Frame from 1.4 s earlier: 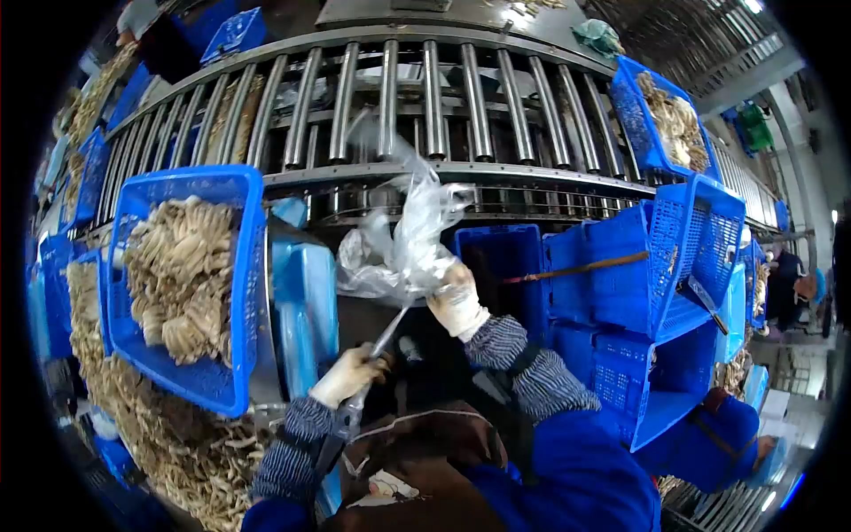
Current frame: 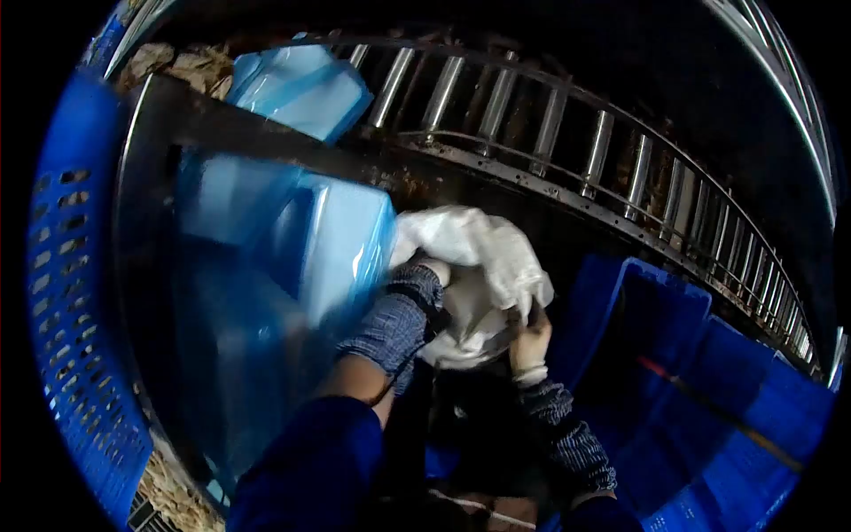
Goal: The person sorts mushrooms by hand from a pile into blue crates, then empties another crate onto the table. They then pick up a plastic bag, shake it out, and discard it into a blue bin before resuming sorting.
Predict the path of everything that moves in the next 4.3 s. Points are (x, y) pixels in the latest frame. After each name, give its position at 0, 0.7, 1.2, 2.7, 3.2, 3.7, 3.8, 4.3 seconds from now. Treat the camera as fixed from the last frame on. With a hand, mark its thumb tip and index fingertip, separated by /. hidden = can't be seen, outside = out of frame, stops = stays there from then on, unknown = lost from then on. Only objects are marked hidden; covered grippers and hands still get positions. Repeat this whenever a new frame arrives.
white woven sack: (476, 279) (527, 308) (499, 277) hidden hidden hidden hidden hidden
left hand: (473, 266)/(471, 248) (426, 274)/(430, 258) (481, 341)/(485, 303) unknown
right hand: (509, 306)/(521, 290) (583, 347)/(588, 336) (525, 326)/(531, 314) unknown

